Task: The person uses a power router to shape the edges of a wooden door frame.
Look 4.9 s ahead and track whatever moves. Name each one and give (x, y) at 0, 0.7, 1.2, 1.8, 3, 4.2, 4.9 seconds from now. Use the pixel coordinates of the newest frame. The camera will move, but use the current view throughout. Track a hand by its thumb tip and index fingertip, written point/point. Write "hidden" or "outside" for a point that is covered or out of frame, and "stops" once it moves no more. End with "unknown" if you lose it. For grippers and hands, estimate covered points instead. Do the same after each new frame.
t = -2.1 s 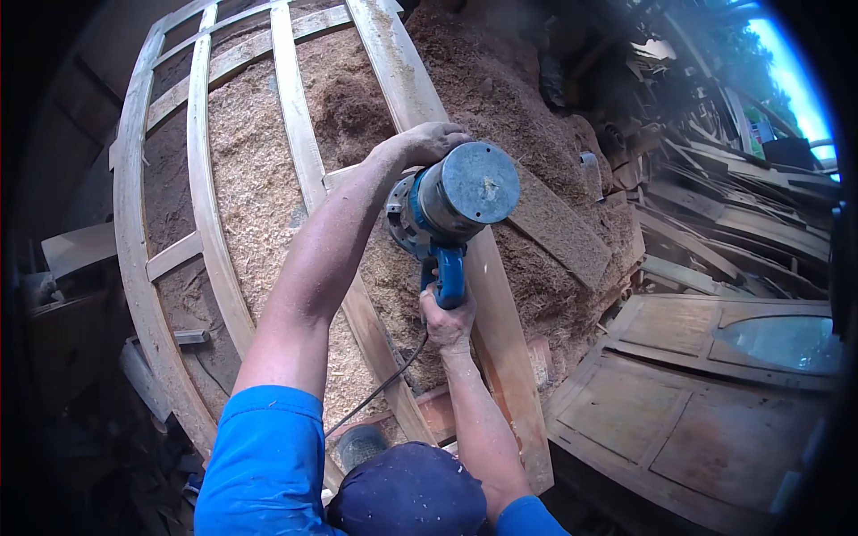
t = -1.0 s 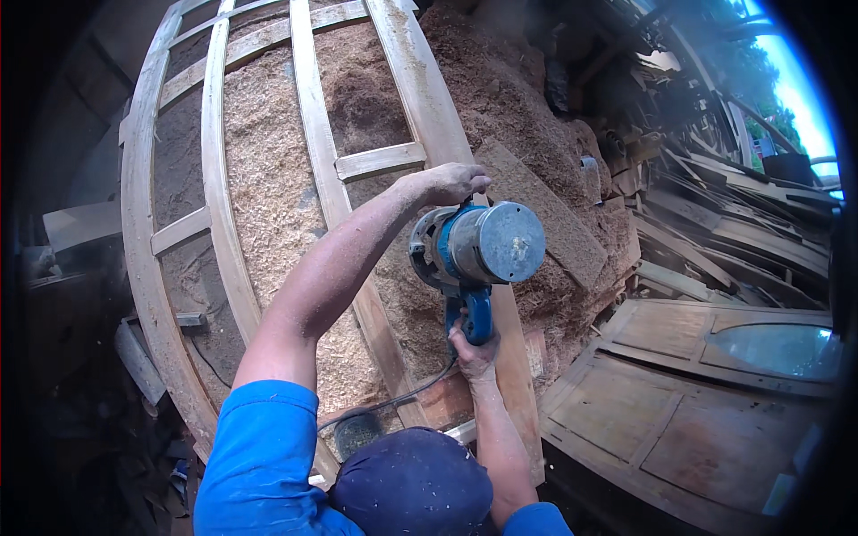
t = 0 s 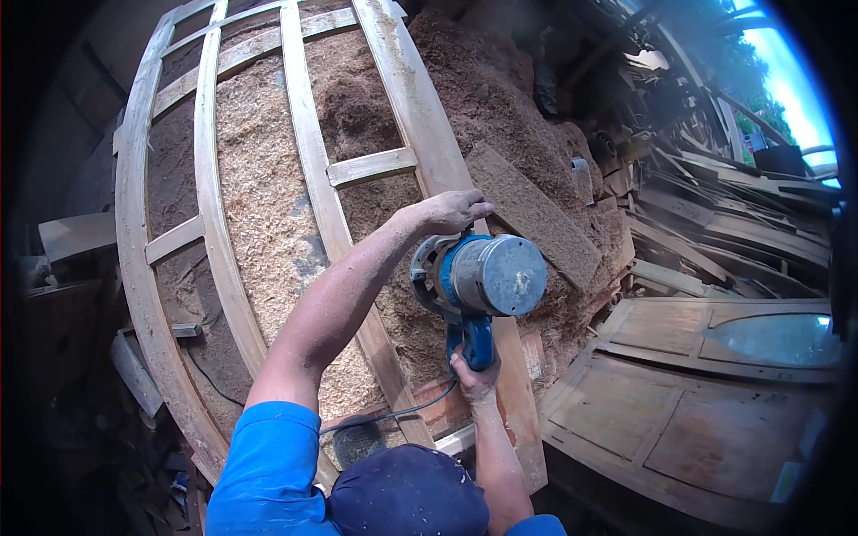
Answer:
blue and silver power router: (476, 279) (471, 277) (471, 277) (469, 259) (444, 188) (438, 184) (415, 192)
left hand: (489, 203)/(479, 208) (416, 157)/(397, 156) (414, 152)/(389, 143) (470, 190)/(455, 188) (466, 155)/(473, 132) (449, 143)/(444, 132) (423, 143)/(417, 131)
right hand: (455, 355)/(464, 343) (453, 353)/(459, 346) (451, 353)/(460, 341) (450, 340)/(458, 322) (415, 268)/(427, 252) (418, 275)/(428, 259) (399, 282)/(411, 267)

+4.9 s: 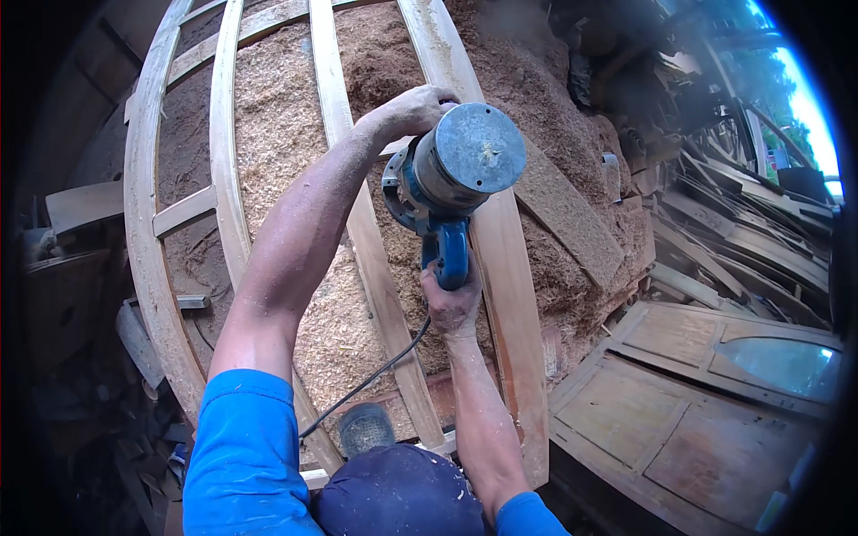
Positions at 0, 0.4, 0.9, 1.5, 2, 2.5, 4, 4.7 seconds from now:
blue and silver power router: (449, 173) (434, 160) (441, 133) (464, 127) (482, 131) (473, 127) (494, 159) (504, 172)
left hand: (460, 123)/(454, 110) (446, 106)/(444, 99) (448, 90)/(449, 79) (472, 83)/(470, 72) (486, 78)/(487, 82) (477, 84)/(478, 74) (483, 111)/(489, 102) (495, 127)/(498, 119)
right hand: (426, 269)/(439, 253) (414, 257)/(425, 237) (426, 232)/(436, 220) (451, 220)/(458, 203) (467, 220)/(474, 200) (464, 221)/(472, 199) (478, 248)/(488, 223) (483, 262)/(493, 239)

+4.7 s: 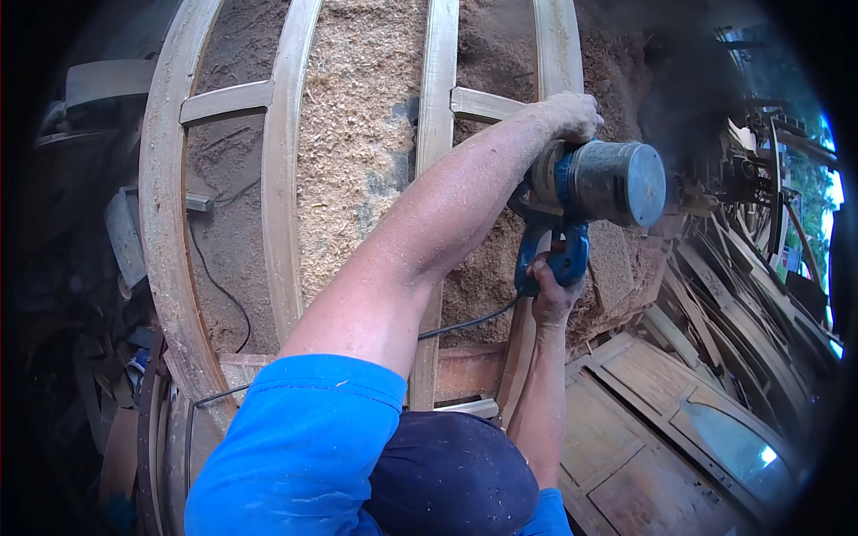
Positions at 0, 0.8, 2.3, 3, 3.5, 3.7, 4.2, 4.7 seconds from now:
blue and silver power router: (587, 185) (579, 200) (466, 240) (642, 430) (522, 526) (493, 527) (462, 524) hidden
black power cord: (469, 323) (469, 323) (469, 323) (414, 495) hidden outside outside outside
left hand: (593, 138)/(595, 130) (596, 154)/(591, 142) (461, 120)/(456, 115) (345, 460)/(328, 449) outside outside outside outside
right hand: (541, 263)/(555, 243) (532, 279)/(551, 252) (434, 360)/(454, 322) (575, 501)/(604, 481) outside outside outside/(483, 529) unknown

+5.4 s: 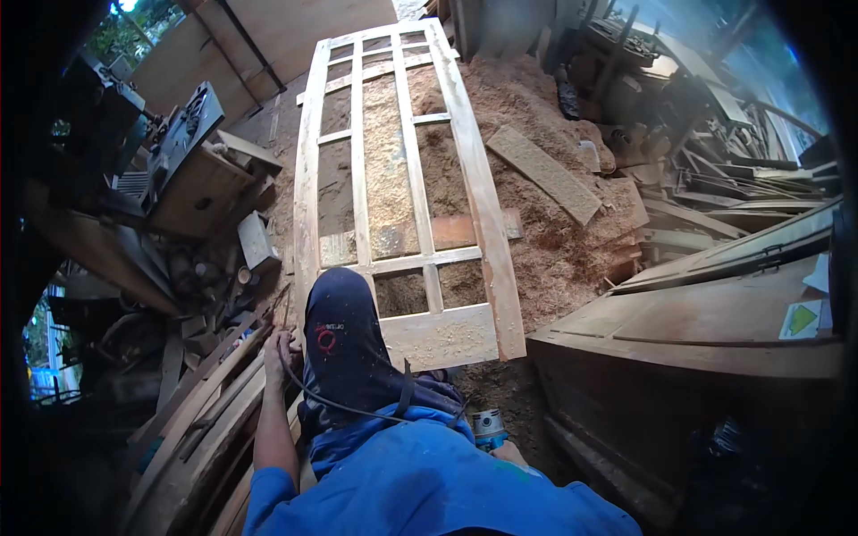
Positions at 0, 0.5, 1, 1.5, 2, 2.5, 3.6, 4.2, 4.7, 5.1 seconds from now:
blue and silver power router: hidden hidden (499, 395) (460, 434) (400, 440) (397, 424) (334, 372) (315, 318) (287, 241) (283, 168)
black power cord: (362, 411) (363, 403) (359, 406) (274, 391) (274, 384) (274, 373) (263, 300) (244, 298) (216, 134) (216, 134)
left hand: (275, 337)/(281, 339) (248, 370)/(260, 371) (259, 388)/(270, 389) (245, 339)/(253, 340) (247, 362)/(254, 365) (255, 366)/(263, 369) (248, 306)/(249, 303) (223, 301)/(220, 299) (256, 229)/(264, 232) (304, 143)/(309, 161)

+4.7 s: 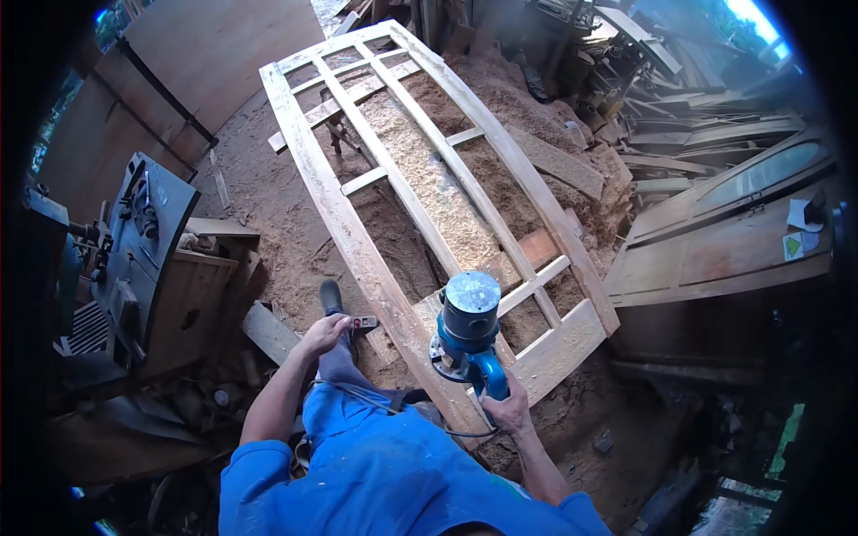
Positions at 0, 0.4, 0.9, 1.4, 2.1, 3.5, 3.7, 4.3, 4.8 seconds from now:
blue and silver power router: (468, 328) (395, 233) (335, 173) (361, 45) (399, 69) (395, 70) (381, 84) (405, 144) (401, 167)
left hand: (349, 325)/(352, 322) (395, 189)/(400, 212) (335, 105)/(333, 118) outside/(377, 15) (415, 24)/(406, 42) (339, 16)/(358, 34) (386, 20)/(391, 48) (411, 90)/(404, 107) (417, 127)/(409, 140)
right hand: (484, 397)/(491, 373) (366, 309)/(389, 288) (331, 283)/(349, 246) (327, 174)/(361, 139) (345, 161)/(377, 138) (350, 179)/(380, 145) (361, 184)/(388, 147) (394, 219)/(407, 205) (376, 224)/(389, 217)

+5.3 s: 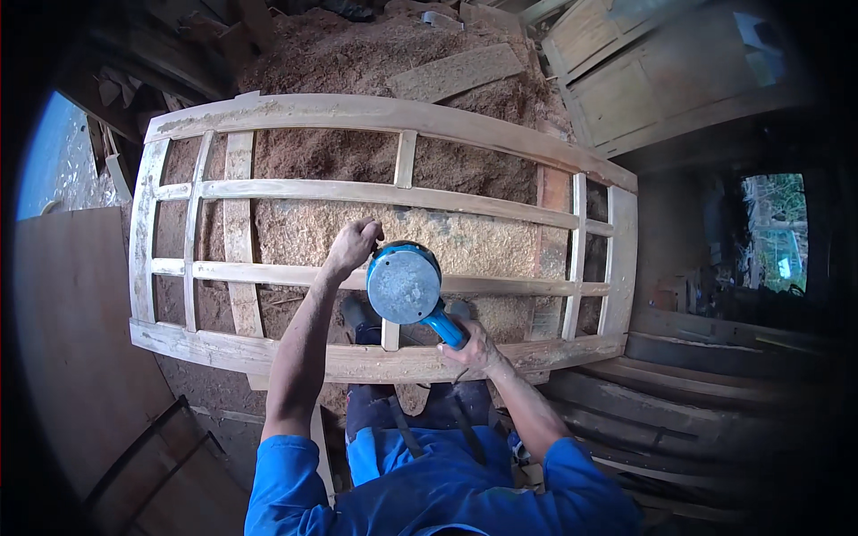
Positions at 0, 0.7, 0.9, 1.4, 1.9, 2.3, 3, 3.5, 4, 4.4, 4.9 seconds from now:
blue and silver power router: (405, 281) (401, 221) (403, 221) (410, 210) (406, 206) (403, 207) (368, 207) (350, 203) (360, 201) (372, 202) (386, 205)
left hand: (377, 223)/(378, 238) (382, 186)/(381, 184) (383, 180)/(383, 181) (395, 162)/(392, 177) (389, 160)/(388, 173) (386, 163)/(385, 176) (350, 164)/(350, 176) (333, 160)/(336, 172) (345, 159)/(347, 172) (352, 159)/(354, 172) (363, 162)/(363, 175)
right hand: (441, 348)/(446, 323) (445, 268)/(444, 251) (446, 266)/(445, 248) (450, 260)/(448, 241) (451, 254)/(448, 236) (452, 255)/(447, 237) (421, 252)/(413, 233) (405, 247)/(396, 229) (414, 244)/(405, 226) (423, 245)/(415, 227) (439, 247)/(430, 228)

